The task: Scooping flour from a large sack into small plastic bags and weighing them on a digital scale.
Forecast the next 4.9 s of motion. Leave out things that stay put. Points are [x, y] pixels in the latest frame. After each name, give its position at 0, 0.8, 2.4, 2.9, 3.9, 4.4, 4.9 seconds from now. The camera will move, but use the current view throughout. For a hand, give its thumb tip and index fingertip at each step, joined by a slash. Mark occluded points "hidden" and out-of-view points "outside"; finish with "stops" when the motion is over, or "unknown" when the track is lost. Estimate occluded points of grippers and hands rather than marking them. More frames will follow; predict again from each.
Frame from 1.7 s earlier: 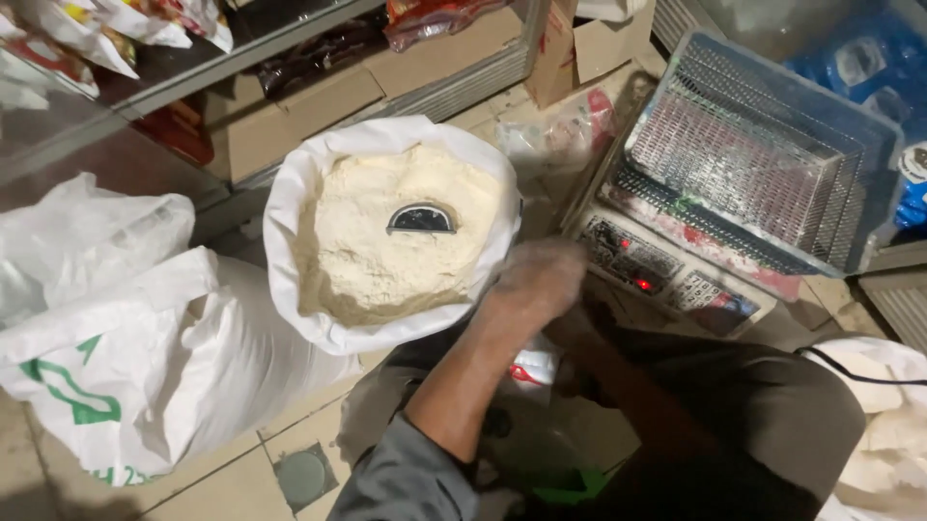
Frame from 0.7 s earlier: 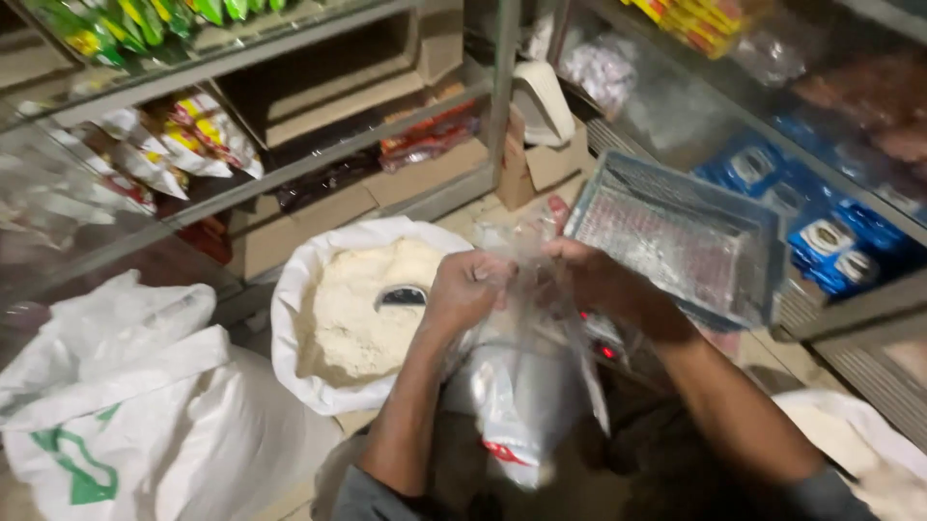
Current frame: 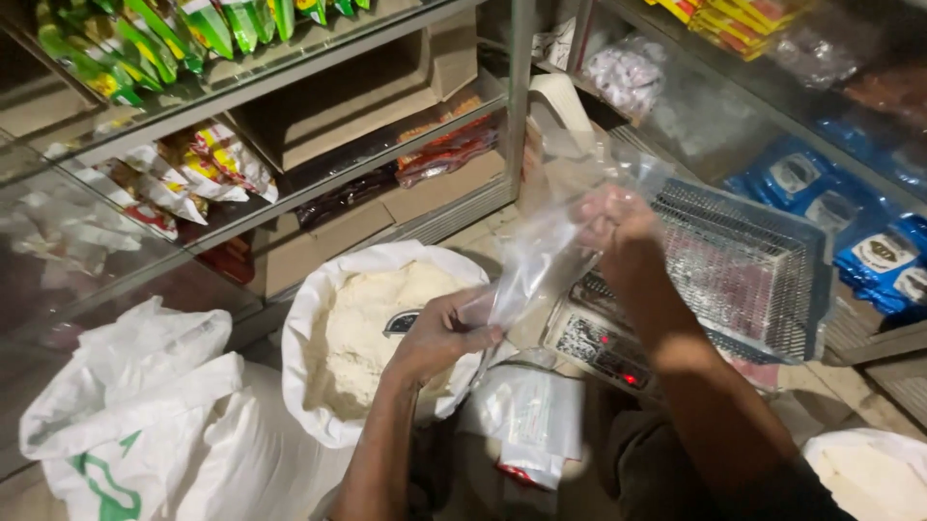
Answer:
small clear plastic bag: [547, 249] [501, 233] [470, 258] [479, 238] [463, 258] [451, 249] [453, 248]
left hand: [503, 344]/[500, 307] [464, 271]/[454, 285] [454, 247]/[454, 259] [443, 259]/[443, 259] [412, 220]/[419, 266] [437, 238]/[399, 226] [453, 264]/[441, 235]
right hand: [595, 203]/[589, 204] [550, 202]/[559, 201] [504, 249]/[503, 241] [502, 215]/[503, 210] [466, 300]/[469, 235] [495, 255]/[490, 251] [464, 253]/[468, 238]

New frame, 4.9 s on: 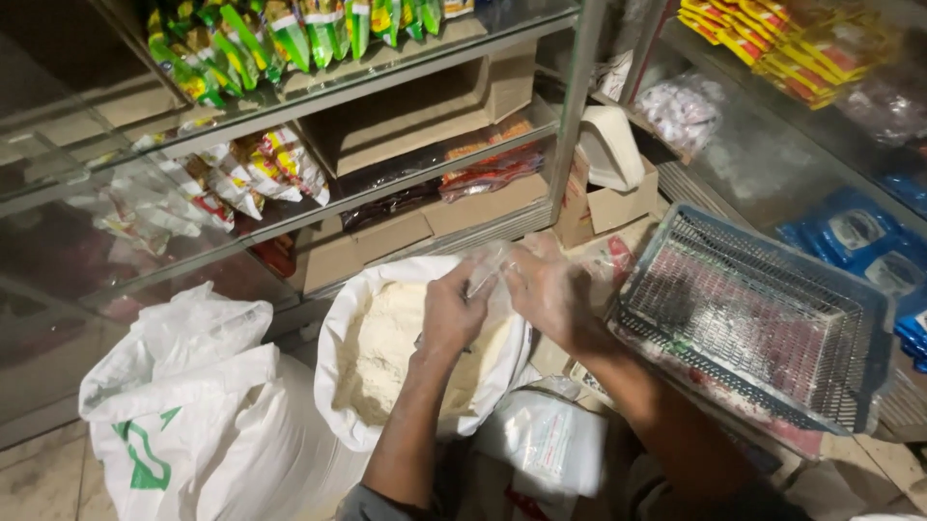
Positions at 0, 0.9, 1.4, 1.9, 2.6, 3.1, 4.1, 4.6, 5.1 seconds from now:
small clear plastic bag: [492, 269] [329, 289] [335, 286] [339, 288] [361, 297] [381, 307] [447, 314] [410, 305] [399, 296]
metal scoop: [420, 342] [439, 323] [409, 345] [384, 350] [439, 342] [424, 358] [454, 283] [410, 275] [448, 248]
left hand: [491, 285]/[483, 255] [276, 287]/[279, 278] [277, 291]/[281, 278] [277, 290]/[283, 278] [312, 299]/[312, 283] [341, 291]/[347, 299] [417, 287]/[424, 298] [388, 288]/[401, 296] [354, 291]/[368, 297]
right hand: [503, 275]/[508, 260] [449, 321]/[448, 317] [429, 343]/[419, 334] [409, 346]/[404, 336] [456, 330]/[457, 329] [449, 360]/[430, 343] [483, 237]/[495, 262] [429, 276]/[402, 256] [479, 221]/[464, 199]

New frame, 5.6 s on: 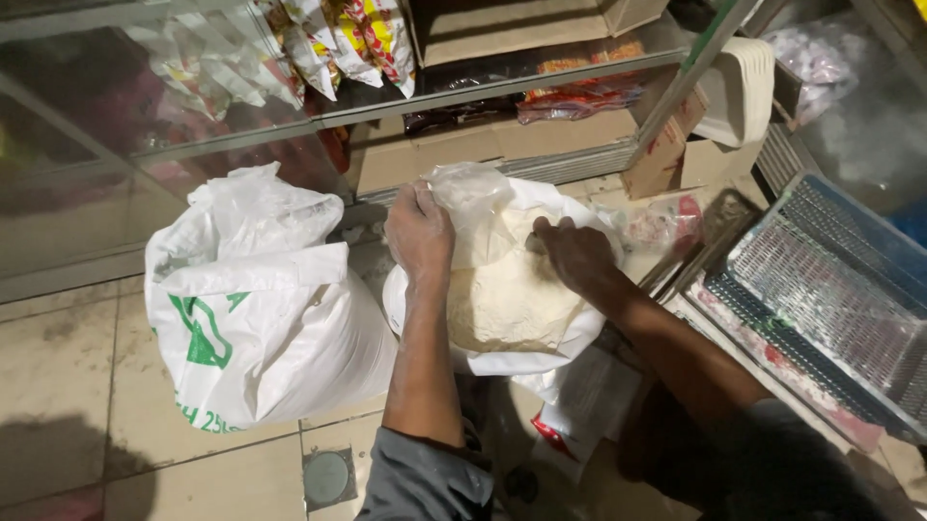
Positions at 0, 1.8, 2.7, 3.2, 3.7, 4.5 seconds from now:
small clear plastic bag: [471, 207] [484, 219] [503, 230] [499, 222] [488, 226] [481, 229]
metal scoop: [539, 242] [486, 288] [581, 201] [508, 193] [577, 155] [541, 243]
left hand: [424, 192]/[430, 200] [441, 209]/[448, 214] [468, 204]/[475, 207] [464, 198]/[471, 202] [441, 200]/[446, 206] [433, 200]/[439, 208]
right hand: [557, 247]/[545, 231] [484, 308]/[497, 324] [608, 208]/[591, 200] [527, 198]/[511, 158] [610, 168]/[604, 127] [537, 247]/[550, 251]

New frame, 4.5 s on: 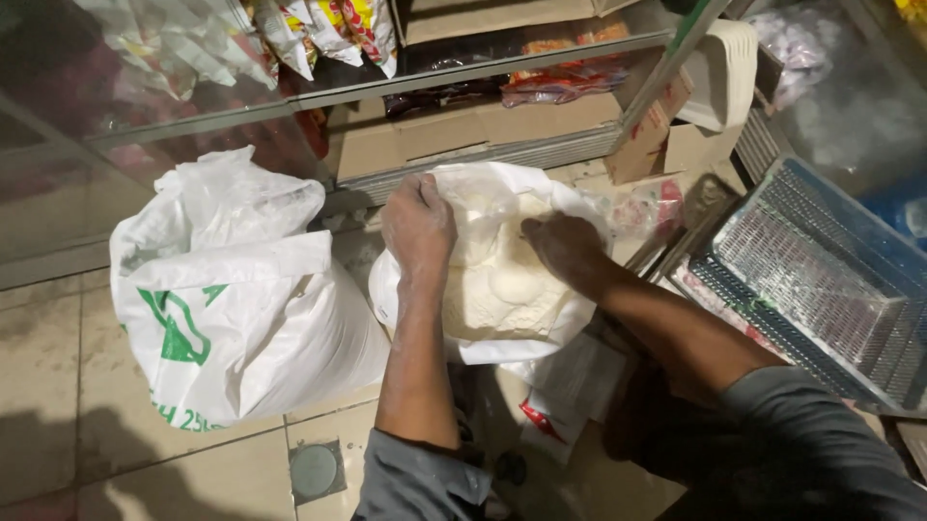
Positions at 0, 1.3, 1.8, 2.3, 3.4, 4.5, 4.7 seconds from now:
metal scoop: [533, 230] [521, 250] [514, 284] [517, 270] [516, 258] [486, 173] [538, 149]
right hand: [530, 234]/[542, 238] [537, 256]/[518, 242] [552, 288]/[551, 300] [539, 259]/[531, 245] [523, 266]/[513, 256] [513, 189]/[498, 161] [518, 151]/[574, 100]

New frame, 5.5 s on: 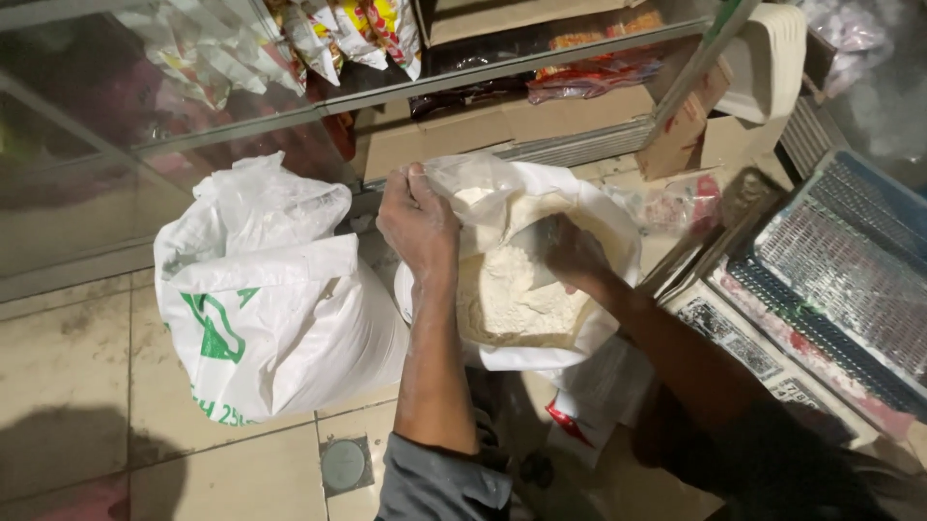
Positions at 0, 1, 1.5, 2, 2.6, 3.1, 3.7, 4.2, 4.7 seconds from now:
small clear plastic bag: [475, 195] [500, 212] [512, 229] [486, 219] [495, 209] [492, 211] [496, 214] [501, 211] [507, 218]
metal scoop: [536, 246] [574, 247] [521, 179] [490, 171] [550, 223] [548, 251] [503, 286] [552, 258] [563, 171]
left hand: [409, 167]/[423, 181] [453, 179]/[460, 187] [469, 183]/[477, 192] [441, 188]/[443, 193] [453, 182]/[456, 178] [445, 182]/[455, 186] [446, 184]/[456, 194] [452, 183]/[461, 187] [464, 182]/[471, 192]
right hand: [552, 245]/[548, 230] [604, 240]/[595, 227] [554, 181]/[547, 150] [529, 166]/[505, 124] [570, 229]/[561, 202] [563, 258]/[560, 237] [522, 306]/[519, 286] [556, 260]/[551, 242] [609, 166]/[595, 138]

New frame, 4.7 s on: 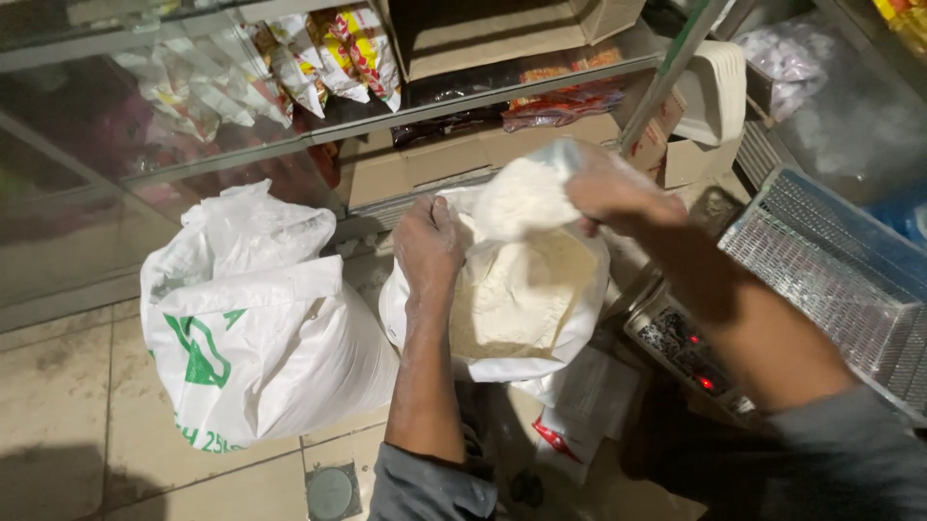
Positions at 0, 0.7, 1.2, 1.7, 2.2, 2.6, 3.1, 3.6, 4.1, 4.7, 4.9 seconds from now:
metal scoop: [529, 192] [466, 184] [526, 250] [514, 280] [489, 300] [552, 264] [504, 205] [470, 185] [539, 254] [537, 277] [537, 277]
left hand: [437, 205]/[445, 214] [422, 210]/[429, 216] [426, 208]/[431, 210] [410, 205]/[426, 223] [412, 209]/[424, 212] [455, 207]/[464, 210] [449, 208]/[455, 204] [431, 214]/[438, 212] [432, 230]/[438, 222] [429, 235]/[432, 225] [432, 237]/[433, 231]
right hand: [568, 186]/[555, 162] [487, 175]/[479, 154] [540, 248]/[540, 228] [529, 287]/[524, 277] [506, 307]/[501, 281] [583, 269]/[580, 229] [540, 203]/[532, 166] [498, 193]/[478, 157] [548, 263]/[576, 232] [523, 222]/[535, 229] [532, 218]/[539, 231]

